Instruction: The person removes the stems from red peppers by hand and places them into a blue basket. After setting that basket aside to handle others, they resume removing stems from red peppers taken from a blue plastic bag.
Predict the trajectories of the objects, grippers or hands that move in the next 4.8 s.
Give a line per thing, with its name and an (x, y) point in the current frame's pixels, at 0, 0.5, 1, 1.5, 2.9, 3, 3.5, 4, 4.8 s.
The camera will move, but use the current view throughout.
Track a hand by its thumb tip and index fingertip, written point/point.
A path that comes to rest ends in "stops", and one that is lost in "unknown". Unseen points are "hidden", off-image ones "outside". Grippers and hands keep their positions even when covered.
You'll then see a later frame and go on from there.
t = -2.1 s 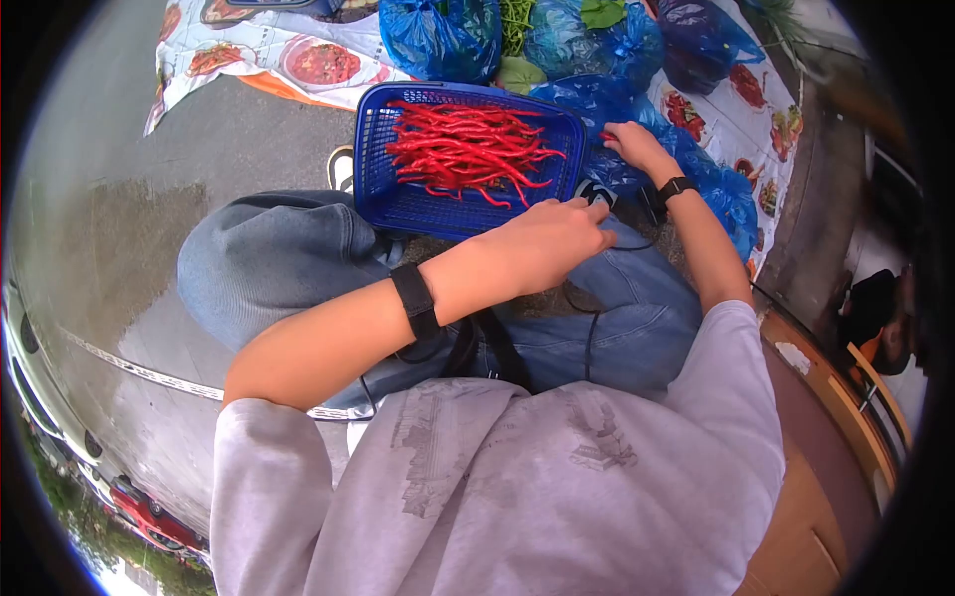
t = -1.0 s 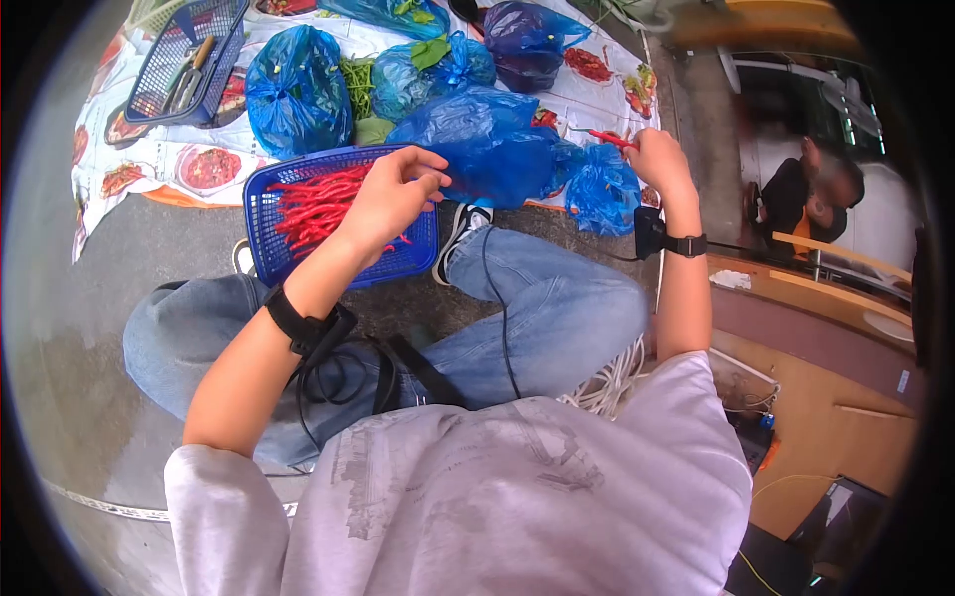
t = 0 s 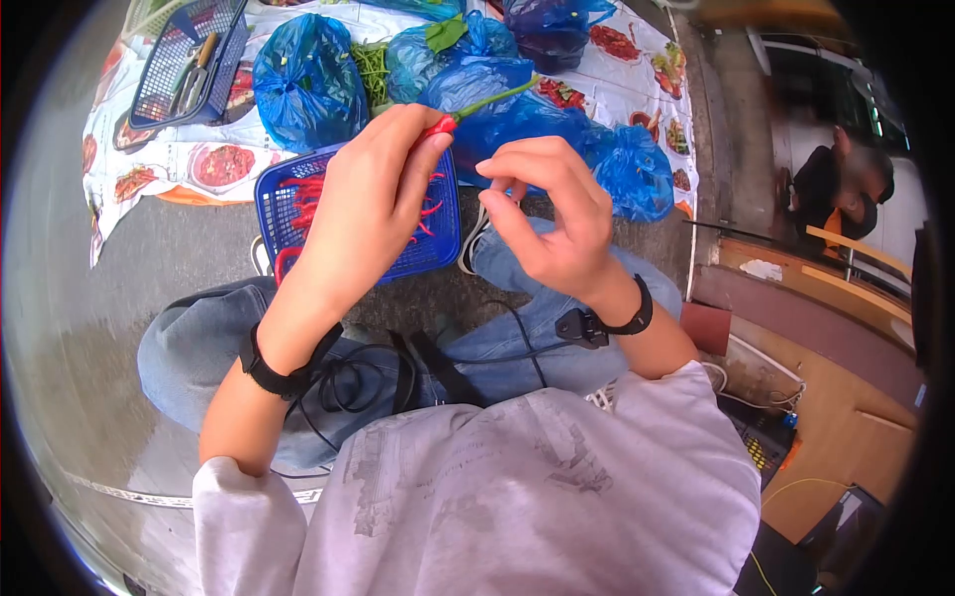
long red chili pepper: (428, 134) (477, 175) (488, 182) (489, 186) (486, 186) (484, 185) (484, 183) (477, 173) (483, 179)
left hand: (444, 139)/(436, 131) (474, 191)/(479, 162) (468, 199)/(495, 167) (475, 195)/(496, 168) (476, 206)/(490, 171) (473, 203)/(488, 171) (472, 201)/(485, 171) (468, 190)/(481, 160) (477, 192)/(491, 171)
right hand: (479, 199)/(473, 171) (500, 186)/(498, 166) (507, 187)/(492, 186) (509, 187)/(488, 188) (505, 186)/(490, 195) (506, 185)/(488, 191) (506, 179)/(492, 196) (494, 174)/(489, 165) (509, 179)/(490, 191)

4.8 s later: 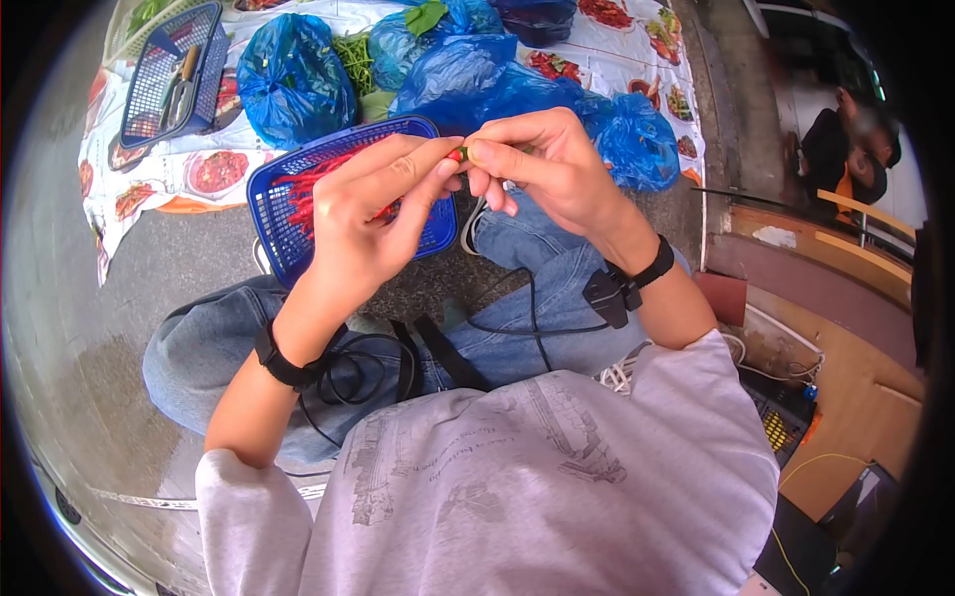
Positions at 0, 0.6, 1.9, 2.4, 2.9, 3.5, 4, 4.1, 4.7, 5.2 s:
long red chili pepper: (452, 155) (335, 168) hidden hidden hidden hidden hidden hidden hidden hidden
long red chili pepper: hidden hidden hidden hidden hidden (504, 140) (601, 108) (620, 100) (369, 11) (433, 129)
blue plastic bag of red peppers: (477, 83) (477, 83) (483, 112) (505, 96) (515, 115) (507, 113) (531, 115) (494, 96) stops
left hand: (447, 169)/(459, 145) (307, 71)/(336, 48) (229, 76)/(236, 57) (511, 149)/(513, 130) (493, 156)/(514, 137) (448, 167)/(455, 136) (532, 152)/(512, 144) (571, 130)/(549, 131) (385, 21)/(395, 14) (416, 152)/(434, 109)
right hand: (479, 151)/(462, 166) (461, 43)/(442, 37) (504, 166)/(485, 178) (522, 198)/(508, 187) (500, 155)/(496, 153) (524, 136)/(525, 137) (643, 109)/(651, 110) (668, 111)/(672, 113) (520, 169)/(520, 95) (449, 142)/(446, 122)

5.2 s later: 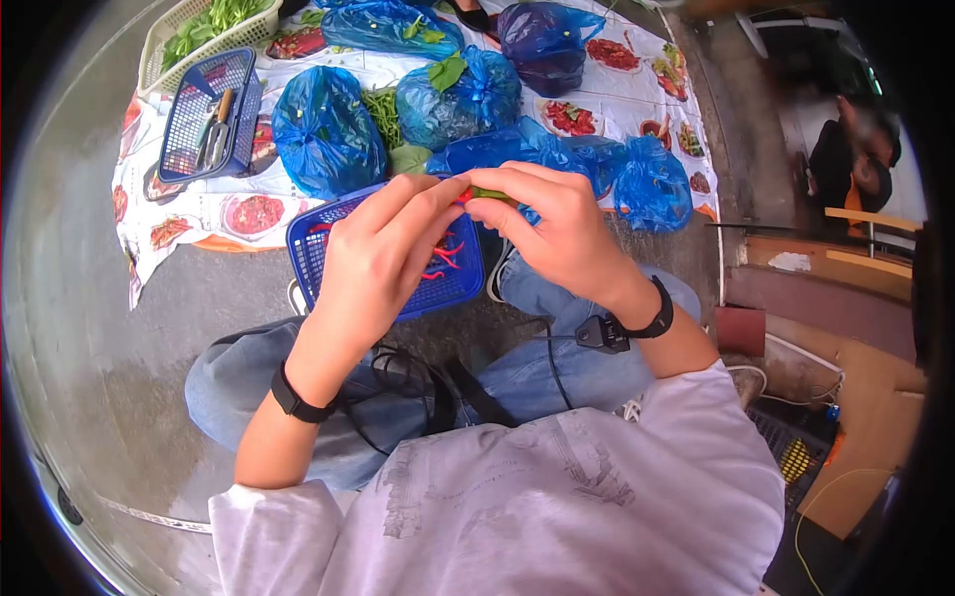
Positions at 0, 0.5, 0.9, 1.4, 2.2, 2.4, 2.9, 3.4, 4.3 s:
long red chili pepper: (463, 195) (482, 208) (479, 208) (481, 219) (462, 271) (463, 281) (457, 268) (359, 206) hidden
left hand: (448, 215)/(463, 179) (467, 229)/(479, 198) (466, 226)/(481, 199) (471, 238)/(481, 214) (479, 238)/(482, 221) (477, 241)/(482, 224) (432, 185)/(445, 165) (178, 158)/(182, 143) (264, 127)/(269, 106)
right hand: (476, 207)/(473, 188) (496, 211)/(492, 205) (493, 213)/(488, 212) (498, 221)/(491, 232) (506, 216)/(493, 229) (508, 216)/(494, 229) (463, 86)/(447, 86) (379, 227)/(370, 210) (494, 195)/(484, 186)

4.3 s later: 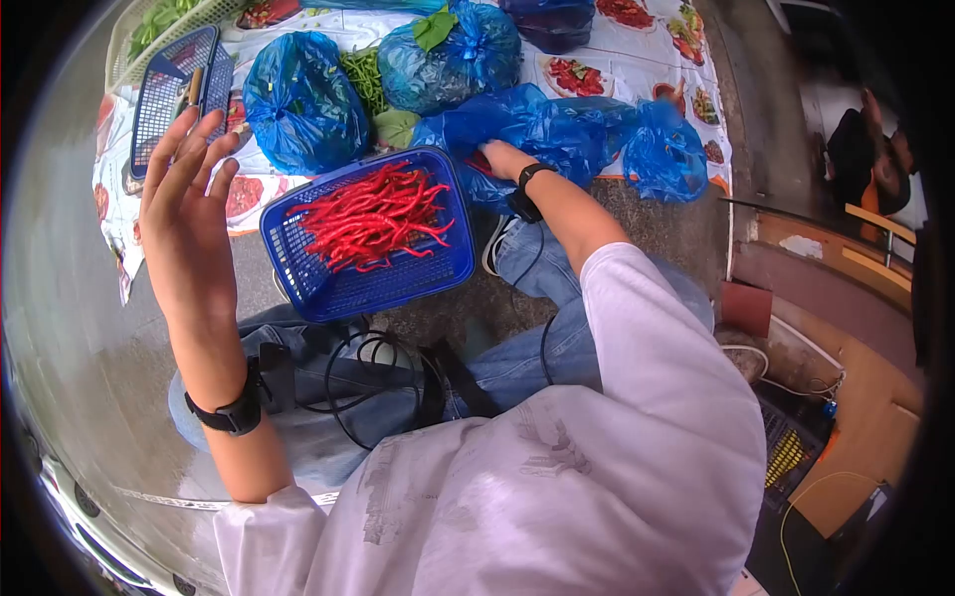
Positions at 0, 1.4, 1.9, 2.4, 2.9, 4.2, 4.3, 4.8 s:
long red chili pepper: (480, 162) (551, 118) (371, 195) (445, 226) (456, 237) (319, 207) (334, 210) hidden
blue plastic bag of red peppers: (515, 137) (483, 203) (483, 203) (483, 203) (483, 203) (483, 203) (483, 203) (502, 144)
left hand: (187, 148)/(198, 114) (450, 197)/(465, 186) (382, 181)/(372, 176) (444, 241)/(443, 208) (457, 256)/(459, 216) (143, 206)/(162, 177) (103, 225)/(114, 194) (135, 194)/(156, 143)
right hand: (490, 160)/(480, 151) (637, 144)/(632, 129) (441, 247)/(389, 224) (475, 225)/(473, 216) (480, 239)/(474, 228) (344, 241)/(335, 235) (361, 226)/(352, 210) (546, 131)/(534, 125)

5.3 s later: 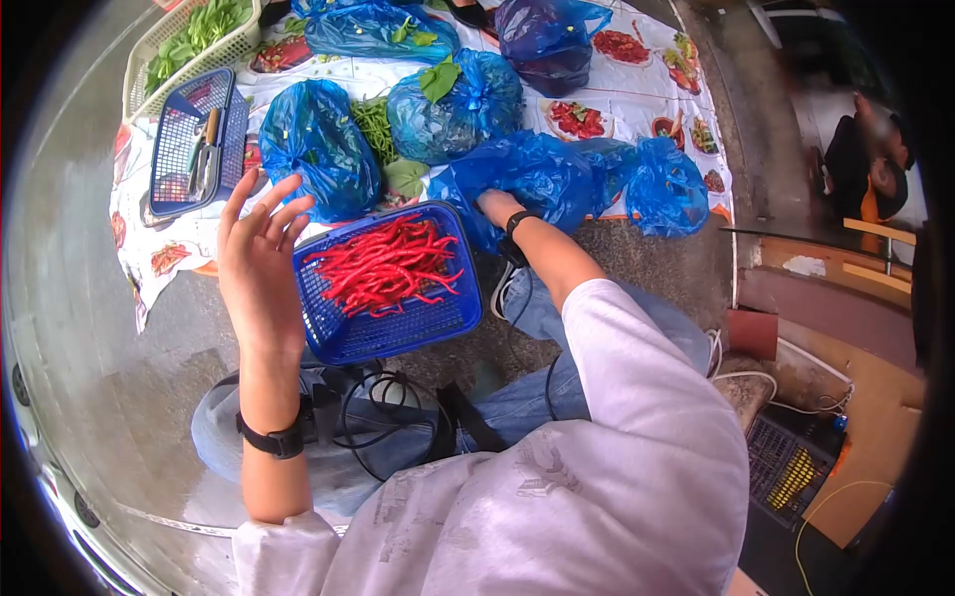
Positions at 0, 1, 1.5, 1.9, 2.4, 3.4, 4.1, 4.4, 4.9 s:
red chili pepper: hidden (518, 249) (424, 283) (439, 285) (431, 300) (424, 271) (428, 276) stops
blue plastic bag of red peppers: (515, 179) (483, 283) stops
left hand: (252, 208)/(259, 172) (442, 271)/(447, 220) (446, 288)/(436, 270) (443, 294)/(443, 269) (449, 310)/(457, 288) (430, 277)/(415, 266) (431, 285)/(419, 275) (435, 285)/(423, 275) (439, 287)/(427, 277)
right hand: (484, 205)/(482, 202) (500, 233)/(480, 227) (456, 277)/(440, 262) (463, 285)/(469, 275) (476, 296)/(474, 287) (438, 269)/(436, 257) (440, 280)/(445, 269) (445, 270)/(443, 265) (450, 271)/(455, 266)

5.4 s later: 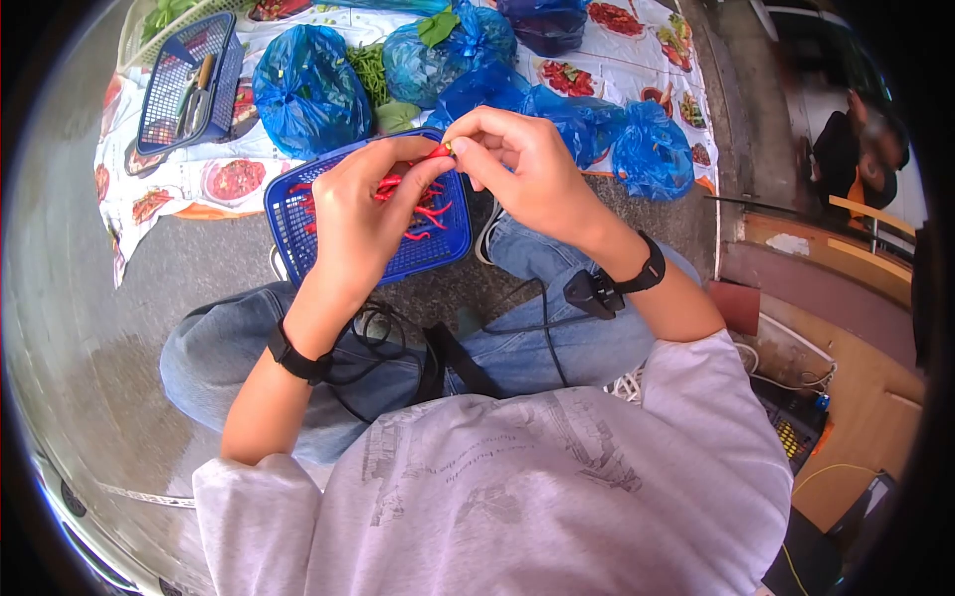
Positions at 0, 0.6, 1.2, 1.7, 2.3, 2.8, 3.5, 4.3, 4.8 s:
red chili pepper: (434, 155) (447, 200) (438, 206) (446, 212) (420, 167) (374, 180) hidden hidden hidden
curved red chili pepper: hidden hidden hidden hidden hidden hidden hidden (533, 124) (442, 173)
left hand: (443, 164)/(433, 150) (449, 163)/(453, 153) (432, 152)/(441, 150) (443, 161)/(456, 157) (395, 130)/(403, 129) (107, 149)/(125, 112) (241, 95)/(275, 69) (335, 100)/(351, 86) (432, 126)/(437, 100)
right hand: (457, 145)/(451, 150) (470, 150)/(469, 155) (458, 145)/(449, 133) (476, 126)/(468, 118) (427, 102)/(428, 84) (379, 179)/(365, 161) (483, 151)/(477, 148) (554, 125)/(547, 120) (441, 169)/(413, 179)

